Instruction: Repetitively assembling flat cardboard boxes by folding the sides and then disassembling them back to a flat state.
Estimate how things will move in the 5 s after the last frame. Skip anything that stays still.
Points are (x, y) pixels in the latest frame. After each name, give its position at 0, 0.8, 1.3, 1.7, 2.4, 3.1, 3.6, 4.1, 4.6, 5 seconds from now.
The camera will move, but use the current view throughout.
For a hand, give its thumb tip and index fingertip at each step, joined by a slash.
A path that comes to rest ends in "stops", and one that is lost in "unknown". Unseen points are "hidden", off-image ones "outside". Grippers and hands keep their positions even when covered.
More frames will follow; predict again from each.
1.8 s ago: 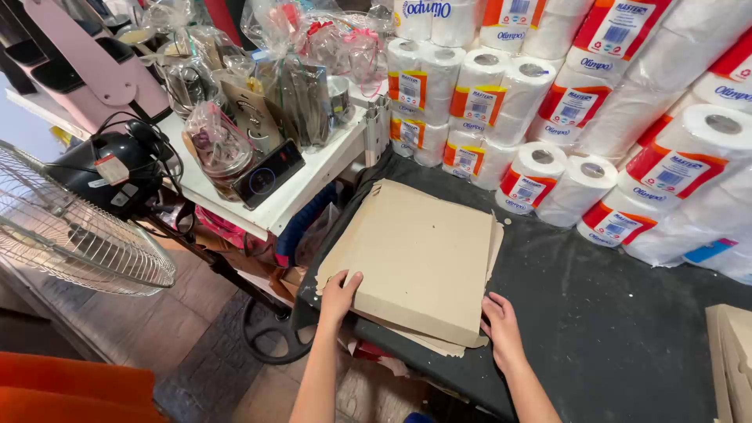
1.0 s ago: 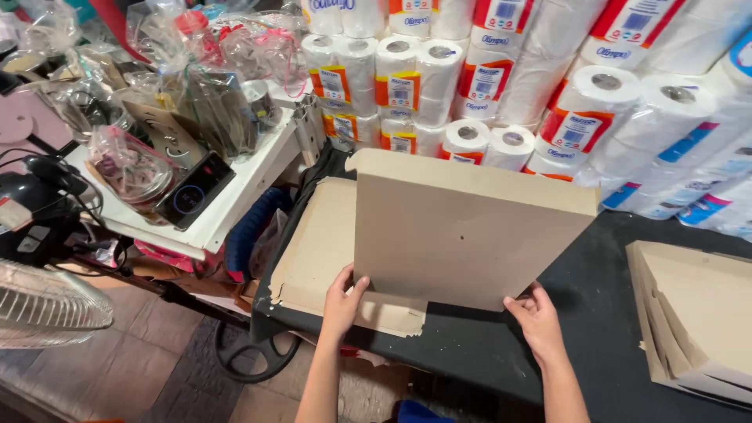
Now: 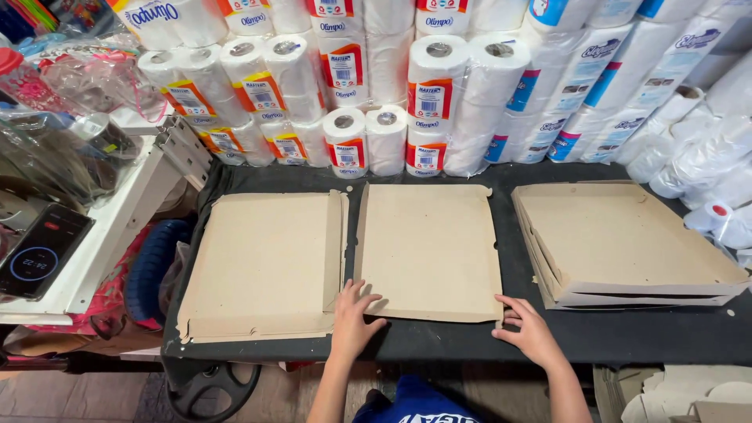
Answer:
left hand: (384, 319)/(381, 298) (420, 308)/(419, 307) (422, 310)/(421, 309) (422, 312)/(422, 310) (384, 324)/(387, 316) (440, 352)/(448, 350) (476, 350)/(477, 349) (483, 347)/(477, 342) (477, 350)/(477, 343) (449, 333)/(452, 325)
right hand: (494, 332)/(494, 298) (503, 297)/(504, 297) (487, 305)/(485, 304) (493, 300)/(494, 292) (510, 289)/(517, 280) (489, 299)/(499, 283) (485, 318)/(497, 296) (486, 346)/(502, 307) (471, 342)/(505, 303) (495, 329)/(508, 306)

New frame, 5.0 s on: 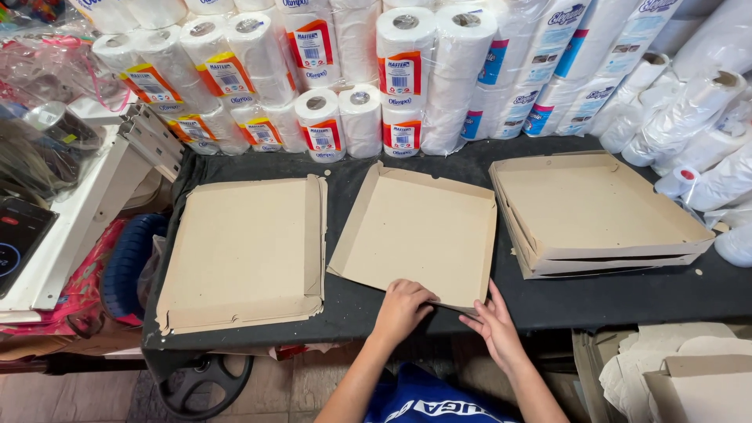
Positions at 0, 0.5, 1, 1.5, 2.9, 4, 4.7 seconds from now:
brown cardboard box tray: (417, 234) (423, 246) (398, 249) (404, 245) (416, 233) stops
left hand: (432, 308)/(435, 301) (369, 303)/(366, 306) (413, 335)/(405, 335) (443, 332)/(432, 329) (455, 312)/(451, 309) (457, 300)/(460, 298) (455, 297)/(464, 296)
right hand: (476, 302)/(489, 279) (509, 287)/(507, 269) (471, 277)/(474, 259) (452, 302)/(450, 284) (462, 308)/(477, 280) (476, 297)/(473, 281) (478, 296)/(476, 281)

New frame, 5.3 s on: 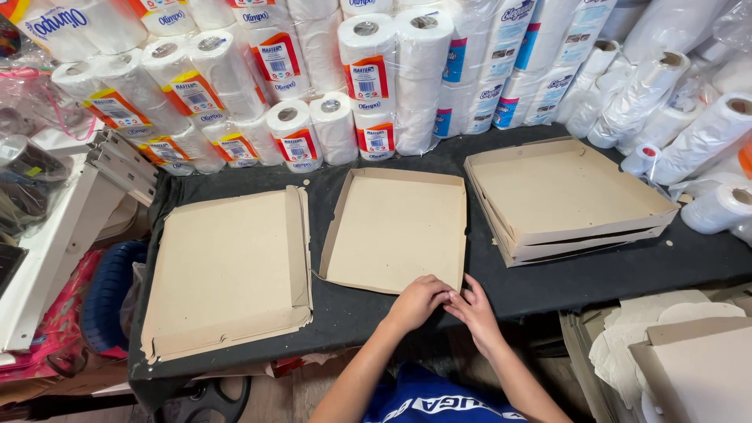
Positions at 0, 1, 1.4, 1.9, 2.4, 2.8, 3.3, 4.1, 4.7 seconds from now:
brown cardboard box tray: (397, 229) (403, 249) (388, 261) (389, 253) (394, 236) (400, 233) stops
left hand: (450, 294)/(453, 294) (378, 317)/(373, 297) (372, 355)/(364, 346) (368, 344)/(376, 335) (412, 316)/(412, 315) (436, 307)/(434, 304) (441, 302)/(436, 303) (429, 304)/(440, 301) (432, 298)/(440, 300)
right hand: (452, 292)/(459, 272) (488, 284)/(479, 277) (483, 266)/(477, 271) (480, 247)/(474, 248) (452, 280)/(457, 264) (446, 305)/(452, 283) (453, 300)/(450, 283) (445, 302)/(455, 283) (446, 300)/(451, 283)

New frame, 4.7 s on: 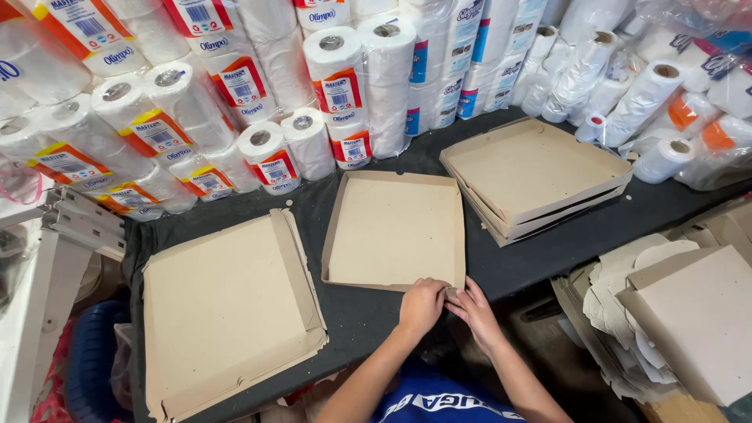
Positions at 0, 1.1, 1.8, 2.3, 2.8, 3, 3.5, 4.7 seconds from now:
brown cardboard box tray: (396, 229) (393, 229) (395, 227) (490, 185) (580, 154) (573, 149) (558, 143) (546, 147)
left hand: (443, 290)/(449, 290) (421, 300)/(424, 284) (328, 287)/(316, 266) (416, 248)/(416, 232) (516, 222)/(506, 200) (527, 223)/(511, 205) (530, 218)/(511, 211) (518, 206)/(504, 190)
right hand: (457, 289)/(456, 272) (456, 279)/(462, 266) (489, 272)/(486, 255) (604, 240)/(592, 222) (699, 188)/(687, 176) (677, 168)/(674, 154) (644, 164)/(650, 152) (621, 162)/(634, 151)

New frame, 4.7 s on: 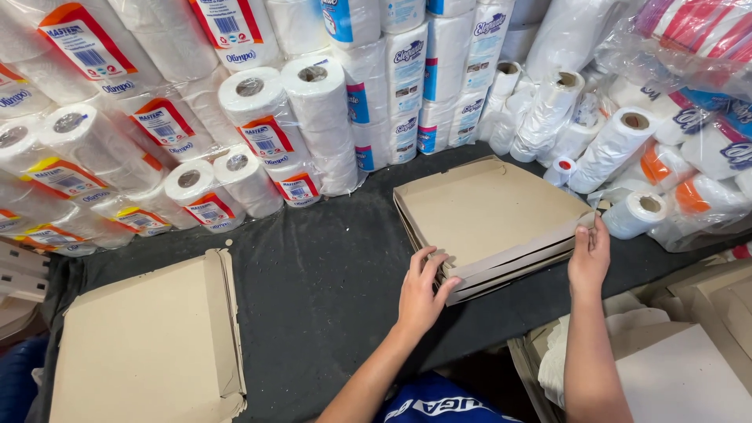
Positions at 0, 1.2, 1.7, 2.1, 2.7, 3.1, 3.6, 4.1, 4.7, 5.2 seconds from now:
brown cardboard box tray: (490, 216) (456, 243) stops
brown cardboard box tray: (150, 347) (150, 347) (166, 359) (173, 356) (165, 356) (167, 356) (166, 351) (177, 330) (262, 265) (329, 311)
left hand: (459, 279)/(446, 258) (223, 371)/(200, 358) outside outside outside outside outside outside (147, 398)/(129, 371) (225, 372)/(193, 335)
right hand: (583, 226)/(600, 213) (333, 289)/(333, 282) (223, 376)/(222, 349) (208, 375)/(224, 341) (211, 373)/(224, 343) (212, 372)/(224, 344) (224, 348)/(236, 330) (238, 337)/(244, 318) (297, 316)/(306, 288) (391, 286)/(398, 262)

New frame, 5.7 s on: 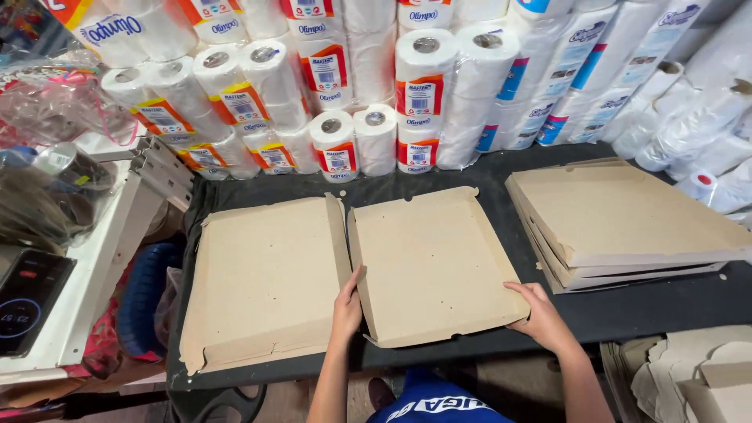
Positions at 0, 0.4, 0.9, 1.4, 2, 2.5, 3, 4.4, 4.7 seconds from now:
brown cardboard box tray: (431, 264) (435, 258) (433, 255) (431, 253) (432, 252) (437, 248) (419, 255) (395, 245) (395, 244)
left hand: (353, 291)/(359, 265) (357, 274)/(367, 251) (455, 336)/(460, 321) (455, 316)/(460, 316) (455, 331)/(459, 317) (397, 330)/(405, 335) (440, 345)/(448, 345) (459, 302)/(464, 303) (449, 307)/(455, 299)
right hand: (508, 324)/(503, 286) (517, 319)/(516, 313) (518, 308)/(514, 306) (504, 308)/(503, 306) (516, 299)/(528, 282) (524, 276)/(538, 268) (500, 269)/(500, 258) (462, 301)/(469, 278) (466, 296)/(469, 278)

